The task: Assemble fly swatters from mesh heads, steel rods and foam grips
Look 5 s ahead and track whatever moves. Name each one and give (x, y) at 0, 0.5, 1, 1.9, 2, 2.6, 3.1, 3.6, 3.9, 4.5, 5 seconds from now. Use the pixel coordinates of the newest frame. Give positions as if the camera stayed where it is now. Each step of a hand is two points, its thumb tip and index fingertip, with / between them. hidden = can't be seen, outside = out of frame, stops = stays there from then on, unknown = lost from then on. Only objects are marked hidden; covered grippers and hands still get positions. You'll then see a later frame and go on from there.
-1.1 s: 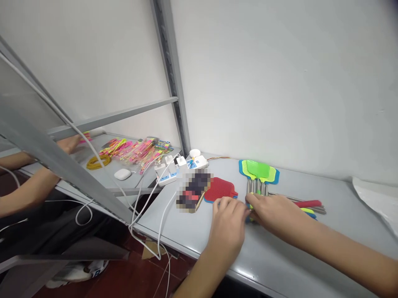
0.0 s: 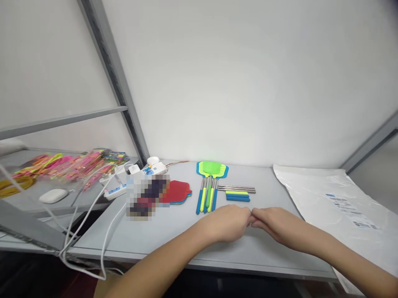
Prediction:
red foam grip: hidden hidden (292, 180) (234, 204) (234, 204) (240, 209) (248, 214) (247, 213) (244, 206) stops
steel rod: hidden hidden (228, 190) (228, 175) (228, 176) (238, 190) (234, 184) (232, 183) (232, 183) (232, 183) (236, 182)
left hand: (247, 223)/(246, 227) (246, 212)/(238, 226) (222, 189)/(213, 202) (219, 181)/(218, 181) (219, 182)/(220, 181) (226, 193)/(230, 193) (245, 219)/(240, 219) (244, 222)/(241, 219) (243, 220)/(242, 215) (243, 220)/(244, 213) (240, 217)/(242, 212)
right hand: (253, 222)/(258, 230) (251, 216)/(256, 219) (281, 180)/(283, 185) (241, 202)/(240, 206) (241, 202)/(241, 206) (243, 199)/(244, 193) (250, 184)/(248, 185) (241, 180)/(240, 183) (241, 180)/(238, 183) (242, 178)/(239, 184) (254, 175)/(250, 177)

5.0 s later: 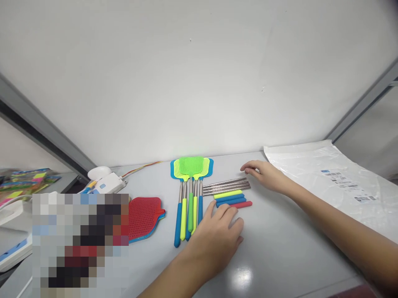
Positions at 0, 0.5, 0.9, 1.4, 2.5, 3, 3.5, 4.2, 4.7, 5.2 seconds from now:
green mesh swatter head: (191, 166) (191, 166) (191, 166) (191, 166) (178, 279) (143, 269) (142, 223) (148, 221) (151, 215) (141, 218)
green foam grip: (190, 213) (190, 213) hidden hidden (300, 281) (241, 257) (204, 242) hidden hidden (230, 208)
steel rod: (191, 186) (191, 186) hidden hidden hidden (197, 250) (174, 204) (174, 206) (172, 210) (181, 214)
left hand: (239, 236)/(240, 226) (237, 232)/(236, 226) (200, 196)/(196, 201) (192, 196)/(187, 202) outside outside/(113, 285) (107, 290)/(109, 263) (148, 261)/(145, 231) (145, 239)/(144, 221) (156, 242)/(152, 217)
right hand: (247, 169)/(241, 172) (245, 175)/(239, 179) (231, 178)/(227, 182) (221, 195)/(217, 195) outside (174, 296)/(182, 286) (147, 221)/(162, 231) (155, 223)/(167, 212) (157, 222)/(167, 218) (174, 224)/(182, 223)

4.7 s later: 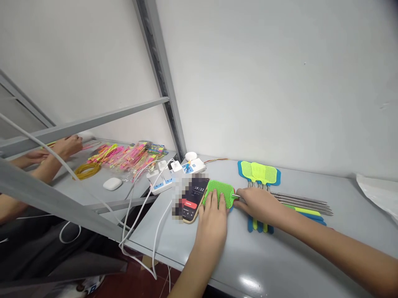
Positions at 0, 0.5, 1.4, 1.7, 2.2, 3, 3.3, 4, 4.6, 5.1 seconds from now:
green foam grip: hidden (317, 216) (344, 260) (352, 272) outside (309, 224) (319, 228) (315, 228) (316, 229) (311, 224)
steel rod: (239, 197) (252, 203) hidden hidden outside (292, 207) (293, 207) (295, 210) (291, 211) (290, 210)
left hand: (224, 208)/(222, 196) (242, 213)/(237, 194) (313, 256)/(320, 264) (312, 268)/(326, 282) outside (313, 230)/(302, 234) (311, 235)/(300, 230) (308, 236)/(299, 236) stops
right hand: (236, 200)/(241, 201) (254, 206)/(260, 209) (343, 265)/(361, 276) (356, 278)/(377, 291) outside (315, 227)/(314, 227) (324, 233)/(323, 216) (327, 236)/(327, 216) (328, 235)/(336, 234) (328, 232)/(329, 231)

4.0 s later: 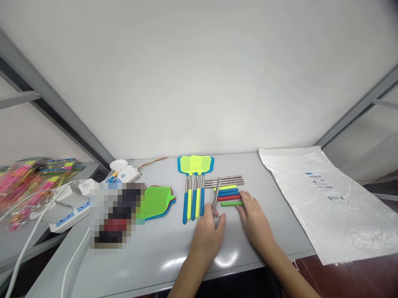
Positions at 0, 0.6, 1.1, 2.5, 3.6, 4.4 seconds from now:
steel rod: (216, 196) (214, 197) (213, 198) (228, 174) (223, 176) (223, 176)
left hand: (223, 214)/(218, 216) (222, 213)/(217, 218) (222, 212)/(218, 217) (228, 175)/(227, 177) (215, 184)/(213, 183) (201, 187)/(196, 187)
right hand: (238, 206)/(239, 191) (239, 205)/(243, 202) (239, 202)/(239, 202) (240, 201)/(236, 201) (237, 204)/(237, 202) (234, 205)/(236, 210)

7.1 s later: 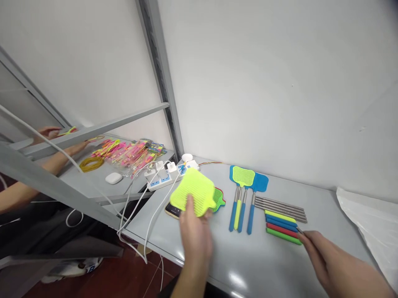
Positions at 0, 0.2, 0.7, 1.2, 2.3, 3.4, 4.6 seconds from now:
yellow mesh swatter head: (194, 192) (213, 198) (213, 199) (208, 200) (208, 195) stops
yellow foam grip: hidden (292, 222) (270, 238) hidden hidden (303, 277) (278, 237)
steel rod: (301, 232) (252, 212) (234, 197) (224, 197) (255, 239) hidden (293, 201)
left hand: (192, 197)/(197, 195) (211, 203)/(218, 205) (206, 216)/(212, 228) (217, 220)/(217, 204) (243, 228)/(242, 244) (302, 272)/(292, 293) (275, 199)/(271, 202)
right hand: (293, 245)/(295, 245) (251, 226)/(252, 226) (227, 201)/(236, 212) (223, 200)/(227, 204) (268, 245)/(271, 256) (312, 279)/(319, 280) (285, 241)/(283, 239)

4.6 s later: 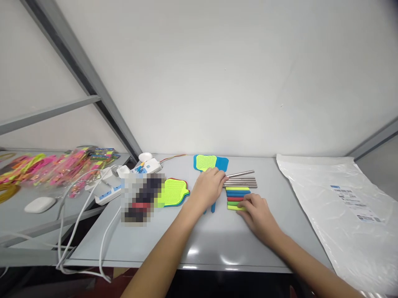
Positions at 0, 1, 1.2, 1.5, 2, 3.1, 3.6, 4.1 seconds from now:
yellow foam grip: (236, 208) (238, 207) (238, 207) (238, 207) (238, 207) (244, 207) stops
left hand: (227, 178)/(225, 181) (226, 177)/(227, 179) (227, 175)/(229, 176) (230, 170)/(231, 173) (227, 172)/(232, 175) (235, 212)/(235, 208) (235, 206)/(235, 201) (231, 208)/(232, 200)
right hand: (241, 209)/(240, 208) (241, 208)/(242, 208) (240, 209)/(241, 208) (241, 209)/(242, 208) (240, 209)/(241, 208) (254, 212)/(255, 205) stops

